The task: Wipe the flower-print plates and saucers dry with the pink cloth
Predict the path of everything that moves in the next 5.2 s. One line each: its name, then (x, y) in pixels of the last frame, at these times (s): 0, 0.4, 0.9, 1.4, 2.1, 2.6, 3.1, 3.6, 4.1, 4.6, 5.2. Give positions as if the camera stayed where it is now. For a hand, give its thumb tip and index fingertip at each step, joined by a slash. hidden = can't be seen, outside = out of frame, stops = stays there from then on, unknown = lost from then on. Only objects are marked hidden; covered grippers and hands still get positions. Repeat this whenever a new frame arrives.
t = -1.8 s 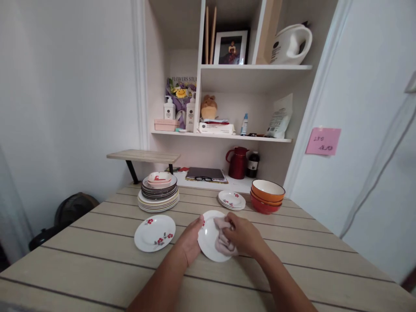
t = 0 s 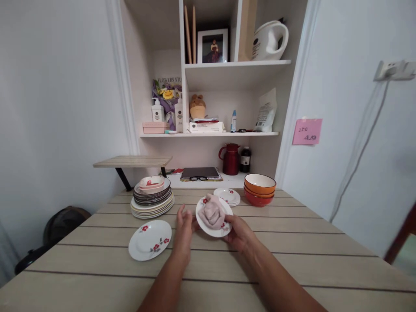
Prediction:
white plate with red flower print: (214, 217) (215, 217) (230, 207) (224, 207) (223, 208) (224, 208) (214, 215) (216, 220) (212, 215) stops
pink cloth: (213, 213) (214, 215) (203, 211) (196, 212) (205, 219) (204, 218) (199, 226) (197, 226) (197, 227) (193, 224) (191, 225)
right hand: (220, 217)/(218, 213) (221, 215)/(219, 207) (234, 206)/(235, 200) (231, 206)/(232, 195) (230, 206)/(229, 199) (230, 205)/(230, 198) (221, 211)/(218, 201) (218, 217)/(216, 211) (217, 212)/(213, 204) (216, 216)/(215, 210) (215, 215)/(215, 205)

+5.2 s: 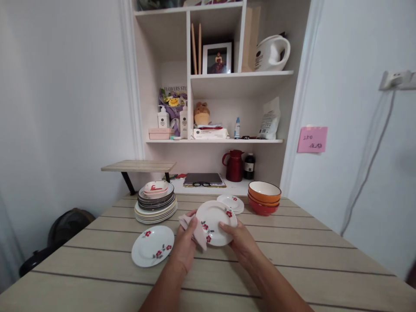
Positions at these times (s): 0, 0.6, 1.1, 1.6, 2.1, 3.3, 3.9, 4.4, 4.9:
white plate with red flower print: (216, 223) (215, 230) (214, 225) (215, 233) (219, 224) (214, 229) (216, 230) (218, 226) (213, 230)
pink cloth: (194, 231) (200, 230) (194, 231) (198, 230) (185, 222) (223, 229) (222, 231) (222, 229) (197, 215)
left hand: (198, 218)/(196, 210) (210, 228)/(208, 225) (200, 221)/(199, 215) (208, 225)/(206, 223) (190, 216)/(188, 211) (209, 238)/(223, 232) (216, 241)/(224, 238) (214, 237)/(219, 234) (193, 226)/(197, 221)
right hand: (219, 223)/(218, 213) (221, 227)/(216, 223) (220, 218)/(217, 210) (219, 232)/(216, 229) (221, 221)/(224, 215) (218, 225)/(216, 223) (221, 223)/(220, 221) (224, 222)/(221, 222) (221, 224)/(219, 223)

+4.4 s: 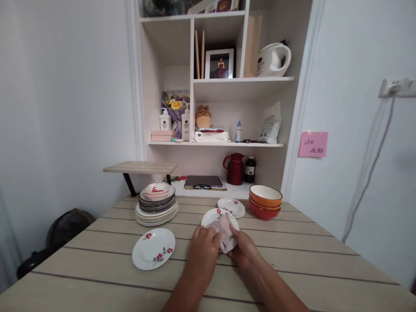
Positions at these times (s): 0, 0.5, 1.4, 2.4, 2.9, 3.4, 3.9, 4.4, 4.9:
white plate with red flower print: (220, 230) (214, 233) (227, 221) (219, 228) (217, 231) (211, 239) (210, 235) (215, 233) (212, 235)
pink cloth: (224, 232) (198, 218) (193, 231) (207, 237) (216, 229) (207, 221) (222, 238) (219, 234) (204, 225)
left hand: (215, 240)/(220, 238) (194, 229)/(198, 224) (188, 229)/(190, 230) (202, 230)/(208, 220) (208, 231)/(204, 213) (204, 233)/(207, 224) (219, 242)/(221, 240) (215, 242)/(217, 241) (202, 233)/(205, 232)
right hand: (226, 226)/(223, 226) (222, 227)/(220, 226) (233, 221)/(231, 219) (224, 223)/(223, 222) (221, 228)/(219, 227) (216, 228)/(213, 229) (217, 230)/(216, 230) (220, 227)/(218, 228) (217, 225)/(213, 226)

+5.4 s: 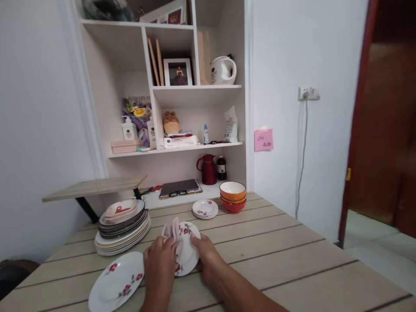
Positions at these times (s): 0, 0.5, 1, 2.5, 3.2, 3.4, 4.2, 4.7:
pink cloth: (174, 235) (185, 237) (187, 237) (186, 237) (185, 236) (174, 236) (184, 237) (175, 237)
left hand: (173, 245)/(175, 241) (180, 246)/(184, 243) (183, 249)/(188, 246) (182, 247)/(185, 244) (178, 247)/(183, 244) (172, 245)/(175, 244) (181, 248)/(185, 246) (173, 245)/(176, 244)
right hand: (189, 234)/(186, 235) (187, 235)/(183, 237) (189, 231)/(186, 233) (188, 229)/(183, 237) (188, 229)/(183, 238) (191, 226)/(186, 234) (196, 223)/(188, 231) (192, 226)/(185, 235)

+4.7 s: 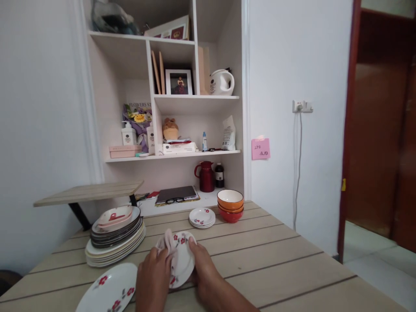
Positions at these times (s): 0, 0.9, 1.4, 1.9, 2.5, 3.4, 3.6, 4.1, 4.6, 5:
pink cloth: (170, 247) (188, 250) (181, 248) (171, 248) (181, 249) (169, 249) (162, 251) (176, 247) (187, 251) (182, 246)
left hand: (167, 256)/(170, 255) (182, 264)/(188, 259) (178, 262)/(182, 257) (168, 259)/(170, 256) (176, 261)/(180, 257) (166, 259)/(168, 256) (163, 260)/(165, 256) (172, 261)/(175, 257) (182, 264)/(188, 259) (177, 262)/(182, 257)
right hand: (188, 235)/(180, 245) (189, 239)/(179, 248) (191, 236)/(183, 243) (188, 238)/(182, 243) (184, 243)/(177, 248) (183, 243)/(177, 248) (191, 237)/(185, 242) (183, 244)/(177, 251) (186, 240)/(179, 248) (190, 236)/(183, 243)

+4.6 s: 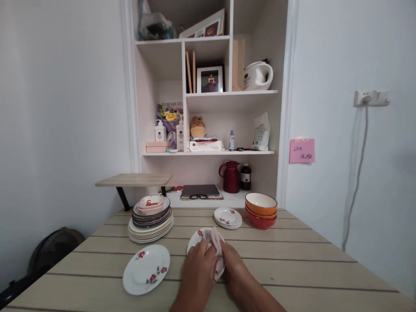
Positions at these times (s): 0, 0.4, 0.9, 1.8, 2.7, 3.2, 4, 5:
white plate with red flower print: (207, 254) (211, 248) (208, 249) (211, 247) (203, 259) (206, 252) (206, 251) (216, 247)
pink cloth: (214, 245) (210, 239) (199, 236) (221, 245) (200, 236) (218, 244) (215, 240) (206, 242)
left hand: (210, 257)/(215, 253) (205, 254)/(209, 250) (197, 247)/(199, 242) (213, 259)/(220, 251) (196, 246)/(199, 239) (213, 258)/(220, 249) (208, 253)/(214, 240) (204, 252)/(208, 239)
right hand: (215, 235)/(207, 241) (218, 232)/(211, 237) (218, 232)/(210, 237) (220, 231)/(212, 237) (212, 237)/(201, 242) (217, 233)/(209, 239) (215, 233)/(206, 238) (224, 230)/(216, 232)

